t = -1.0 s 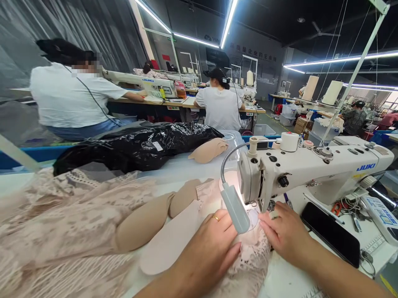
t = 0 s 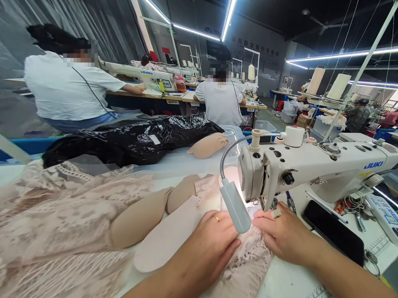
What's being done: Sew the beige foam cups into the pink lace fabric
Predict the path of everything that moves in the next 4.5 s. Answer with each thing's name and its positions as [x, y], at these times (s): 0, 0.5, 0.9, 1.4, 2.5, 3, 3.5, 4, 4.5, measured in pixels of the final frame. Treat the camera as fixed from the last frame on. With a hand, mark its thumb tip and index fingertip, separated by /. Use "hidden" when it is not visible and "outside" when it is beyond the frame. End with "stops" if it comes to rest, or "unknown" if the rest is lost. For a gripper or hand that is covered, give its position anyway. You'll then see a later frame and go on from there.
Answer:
left hand: [232, 237]/[245, 240] [233, 227]/[248, 226] [234, 226]/[249, 226] [231, 237]/[246, 243] [227, 236]/[248, 238] [227, 235]/[244, 241] [227, 232]/[246, 234] [228, 229]/[245, 231] [237, 234]/[244, 240]
right hand: [268, 230]/[256, 231] [269, 225]/[255, 222] [269, 225]/[256, 222] [271, 232]/[258, 239] [271, 231]/[263, 240] [273, 232]/[259, 237] [270, 230]/[255, 229] [270, 228]/[252, 225] [258, 247]/[250, 252]

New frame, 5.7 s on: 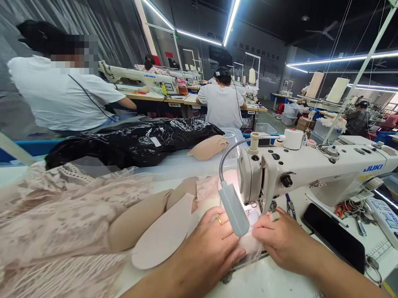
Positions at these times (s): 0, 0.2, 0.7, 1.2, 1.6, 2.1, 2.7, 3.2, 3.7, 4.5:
left hand: [236, 242]/[238, 248] [234, 243]/[241, 247] [235, 246]/[246, 245] [233, 245]/[234, 251] [232, 253]/[240, 259] [232, 245]/[244, 250] [232, 249]/[239, 261] [231, 244]/[241, 252] unknown
right hand: [268, 236]/[261, 246] [266, 235]/[260, 246] [266, 238]/[257, 246] [269, 237]/[254, 241] [270, 242]/[265, 251] [270, 237]/[264, 247] [268, 245]/[260, 257] [268, 240]/[256, 248] [265, 239]/[253, 246] [270, 226]/[256, 225]

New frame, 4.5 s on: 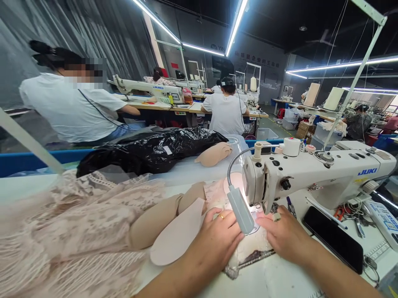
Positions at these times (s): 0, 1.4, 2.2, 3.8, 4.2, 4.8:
pink lace piece with mesh lining: [252, 240] outside outside outside outside outside
black thread snips: hidden outside outside [294, 249] stops
left hand: [236, 230]/[245, 231] [213, 290]/[209, 274] [216, 292]/[207, 268] outside/[197, 261] outside outside
right hand: [273, 227]/[260, 226] outside outside outside [251, 258]/[245, 261] [242, 284]/[238, 295]

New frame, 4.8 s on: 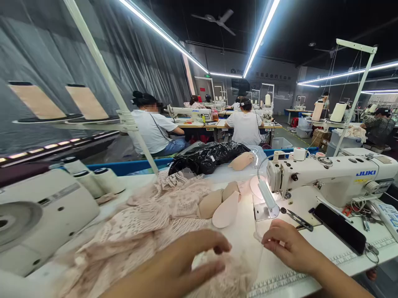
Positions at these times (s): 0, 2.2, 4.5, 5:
pink lace piece with mesh lining: [239, 263] [240, 210] [256, 209] [248, 244]
beige foam cup: [226, 211] [262, 227] [261, 217] [249, 250]
left hand: [217, 256]/[223, 248] [252, 224]/[263, 229] [259, 208]/[263, 215] [243, 241]/[244, 228]
right hand: [267, 240]/[264, 246] [281, 221]/[271, 225] [274, 221]/[271, 222] [262, 276]/[260, 256]

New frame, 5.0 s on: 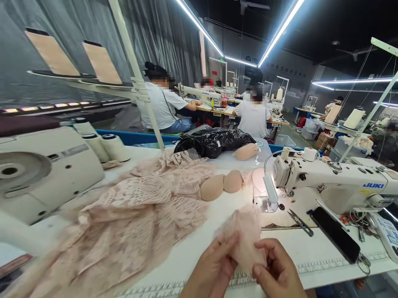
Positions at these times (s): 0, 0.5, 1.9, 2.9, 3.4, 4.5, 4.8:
pink lace piece with mesh lining: [244, 235] [254, 249] [260, 243] [278, 254] [277, 250] [276, 246] [269, 236]
beige foam cup: [245, 242] [257, 255] [262, 252] [268, 246] [267, 239] [269, 232] [265, 222]
left hand: [241, 232]/[242, 220] [256, 255]/[257, 230] [262, 227]/[266, 225] [258, 272]/[261, 258] [252, 247]/[259, 240] [256, 240]/[261, 239] unknown
right hand: [254, 269]/[253, 249] [271, 252]/[272, 222] [273, 250]/[275, 224] [273, 234]/[265, 235] [277, 218]/[273, 224] [280, 215]/[272, 219] [281, 216]/[271, 217]

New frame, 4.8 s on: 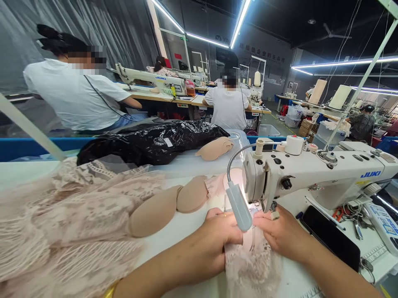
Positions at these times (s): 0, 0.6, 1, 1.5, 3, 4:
pink lace piece with mesh lining: [252, 261] [249, 251] [248, 244] [245, 237] [246, 234] [249, 235]
beige foam cup: [246, 242] [242, 235] [240, 235] [243, 239] [241, 235] [241, 236]
right hand: [267, 227]/[254, 232] [272, 226]/[260, 230] [271, 218]/[258, 222] [248, 250]/[244, 232] [263, 222]/[253, 223] [265, 217]/[259, 219]

